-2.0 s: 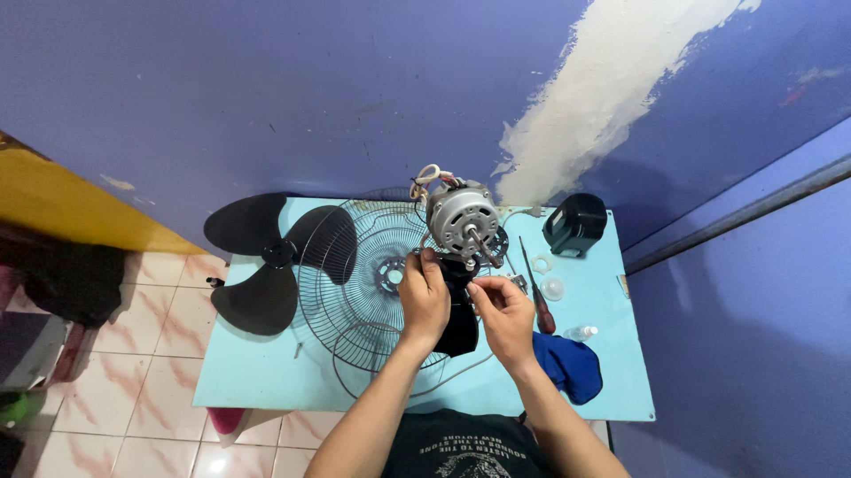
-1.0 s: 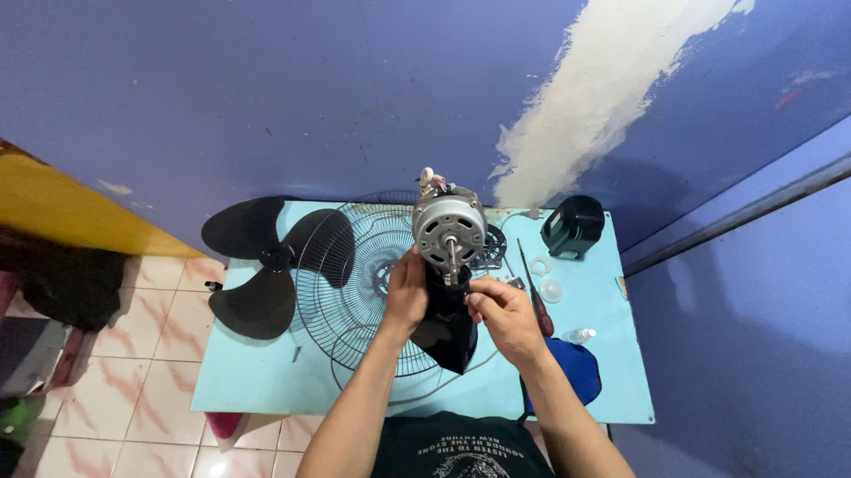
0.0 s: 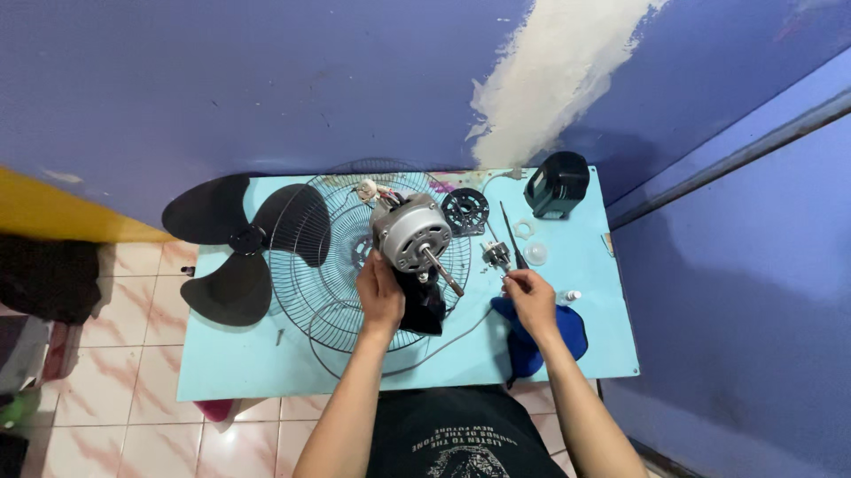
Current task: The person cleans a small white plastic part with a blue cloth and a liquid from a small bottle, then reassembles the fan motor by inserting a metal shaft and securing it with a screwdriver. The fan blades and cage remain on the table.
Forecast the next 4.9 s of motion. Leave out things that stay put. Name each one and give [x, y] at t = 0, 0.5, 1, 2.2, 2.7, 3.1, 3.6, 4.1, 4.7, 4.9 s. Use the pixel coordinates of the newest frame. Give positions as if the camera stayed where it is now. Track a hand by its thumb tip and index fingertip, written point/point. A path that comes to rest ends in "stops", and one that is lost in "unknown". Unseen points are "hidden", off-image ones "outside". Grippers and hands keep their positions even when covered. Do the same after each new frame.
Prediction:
silver fan motor on black stand: [412, 242] [417, 248] [415, 247] [428, 248] [437, 247] [429, 249] [416, 243] [437, 228] [443, 220] [443, 219]
left hand: [376, 253]/[397, 255] [385, 261]/[401, 267] [385, 261]/[404, 266] [396, 262]/[413, 269] [403, 266]/[416, 274] [397, 268]/[421, 270] [388, 266]/[410, 257] [404, 251]/[421, 253] [412, 245]/[429, 250] [411, 244]/[428, 248]
right hand: [507, 279]/[506, 276] [480, 288]/[481, 286] [483, 279]/[480, 273] [484, 280]/[479, 268] [475, 278]/[476, 276] [478, 278]/[482, 276] [488, 283]/[486, 275] [462, 289]/[462, 282] [464, 283]/[470, 273] [464, 283]/[468, 274]

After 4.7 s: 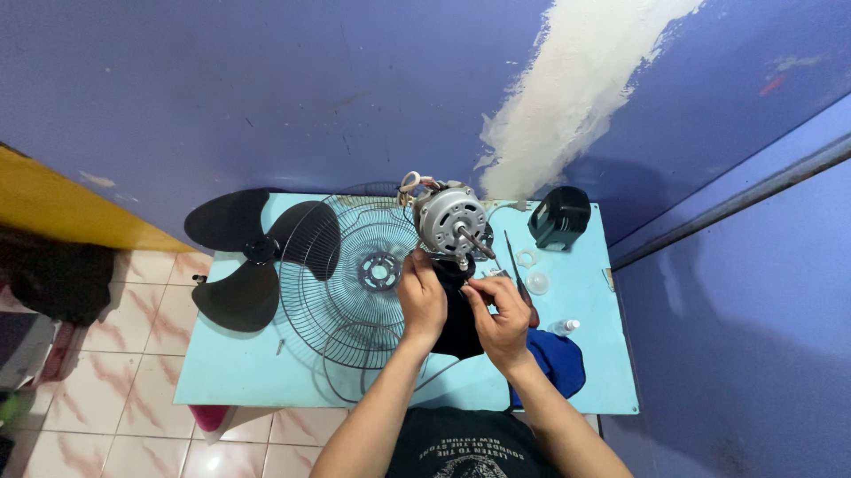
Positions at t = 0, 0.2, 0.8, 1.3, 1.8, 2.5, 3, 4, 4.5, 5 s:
silver fan motor on black stand: [449, 230] [450, 229] [436, 245] [437, 256] [442, 261] [443, 252] [463, 250] [508, 265] [485, 281] [480, 288]
left hand: [419, 250]/[434, 258] [419, 250]/[434, 256] [406, 264]/[421, 267] [409, 275]/[425, 279] [413, 277]/[428, 277] [413, 269]/[427, 272] [422, 280]/[448, 278] [444, 272]/[472, 226] [457, 294]/[453, 277] [467, 320]/[457, 306]
right hand: [466, 289]/[472, 280] [465, 289]/[470, 280] [483, 312]/[484, 305] [494, 295]/[499, 281] [493, 277]/[505, 263] [487, 291]/[500, 269] [456, 298]/[475, 268] [523, 308]/[516, 280] [497, 307]/[488, 289] [493, 299]/[485, 264]

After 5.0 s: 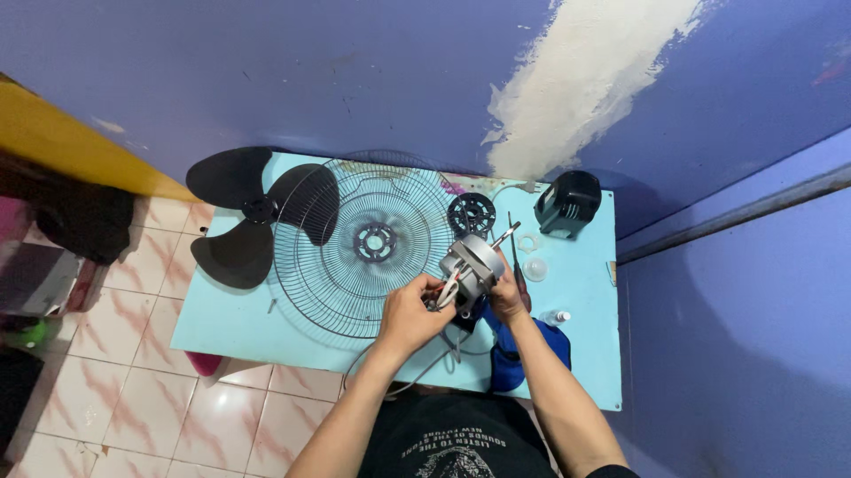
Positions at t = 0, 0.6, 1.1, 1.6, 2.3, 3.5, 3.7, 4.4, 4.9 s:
silver fan motor on black stand: [472, 271] [476, 271] [484, 269] [489, 264] [483, 264] [483, 265] [481, 263] [486, 265] [486, 271]
white plastic and metal gearbox: hidden hidden hidden hidden hidden hidden [511, 258] [508, 305] [491, 297]
left hand: [451, 304]/[443, 288] [471, 314]/[464, 298] [480, 309]/[478, 294] [477, 298]/[481, 288] [465, 273]/[468, 248] [461, 279]/[464, 249] [461, 275]/[461, 245] [468, 274]/[469, 248] [468, 278]/[470, 254]
right hand: [486, 283]/[484, 245] [484, 283]/[475, 257] [486, 291]/[482, 266] [485, 298]/[481, 272] [488, 301]/[478, 265] [487, 267]/[494, 252] [503, 262]/[511, 247] [497, 321]/[519, 299] [481, 311]/[506, 294]

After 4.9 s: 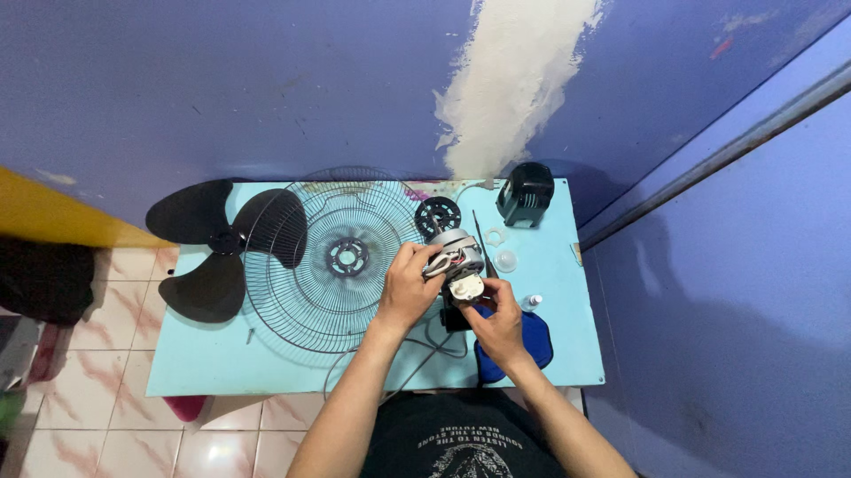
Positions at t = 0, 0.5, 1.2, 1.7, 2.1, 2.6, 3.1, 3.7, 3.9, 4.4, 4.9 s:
white plastic and metal gearbox: [465, 287] [466, 289] [470, 284] [472, 281] [471, 281] [465, 283] [457, 282] [454, 281] [450, 280] [442, 281] [442, 280]
left hand: [440, 270]/[439, 246] [438, 272]/[439, 248] [439, 274]/[436, 247] [441, 270]/[437, 244] [440, 270]/[438, 244] [437, 271]/[437, 245] [459, 308]/[435, 241] [463, 302]/[440, 236] [458, 300]/[438, 233] [450, 301]/[430, 236] [449, 300]/[432, 234]
right hand: [458, 302]/[479, 282] [457, 302]/[475, 284] [462, 300]/[476, 279] [466, 297]/[477, 274] [465, 297]/[477, 274] [457, 298]/[495, 258] [452, 299]/[479, 259] [456, 304]/[485, 254] [469, 304]/[482, 253] [496, 277]/[497, 252] [443, 326]/[465, 282]

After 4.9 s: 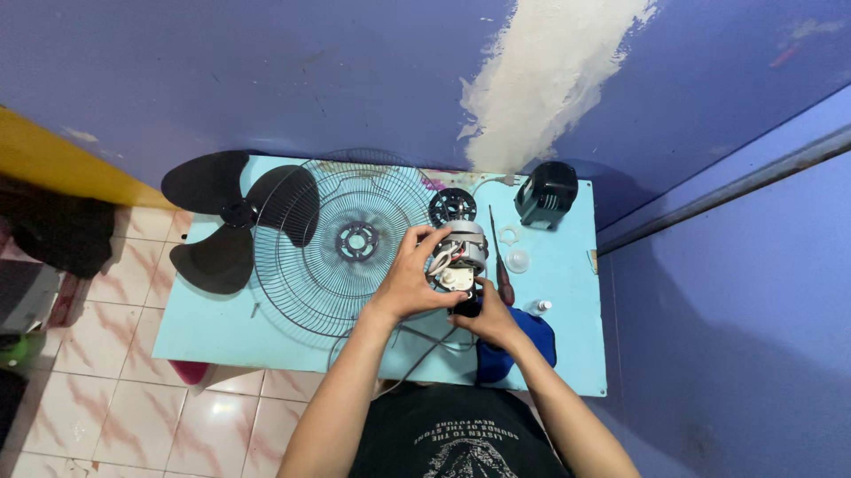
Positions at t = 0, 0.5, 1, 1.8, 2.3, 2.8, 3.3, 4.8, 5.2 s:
silver fan motor on black stand: [460, 252] [464, 252] [449, 265] [451, 265] [450, 263] [448, 266] stops
white plastic and metal gearbox: [456, 278] [462, 276] [442, 291] [447, 291] [448, 288] [444, 290] stops
small metal screw: hidden hidden hidden hidden hidden [486, 283] [484, 285] [485, 268] [448, 280]
left hand: [462, 299]/[450, 228] [465, 300]/[454, 228] [449, 311]/[436, 240] [454, 313]/[441, 241] [454, 309]/[440, 239] [451, 310]/[436, 242] stops
right hand: [451, 320]/[477, 277] [445, 318]/[466, 283] [432, 330]/[454, 287] [465, 277]/[468, 272] [472, 278]/[474, 275] [501, 286]/[494, 278] [497, 285]/[490, 282] [489, 272]/[487, 267] [456, 288]/[454, 279]

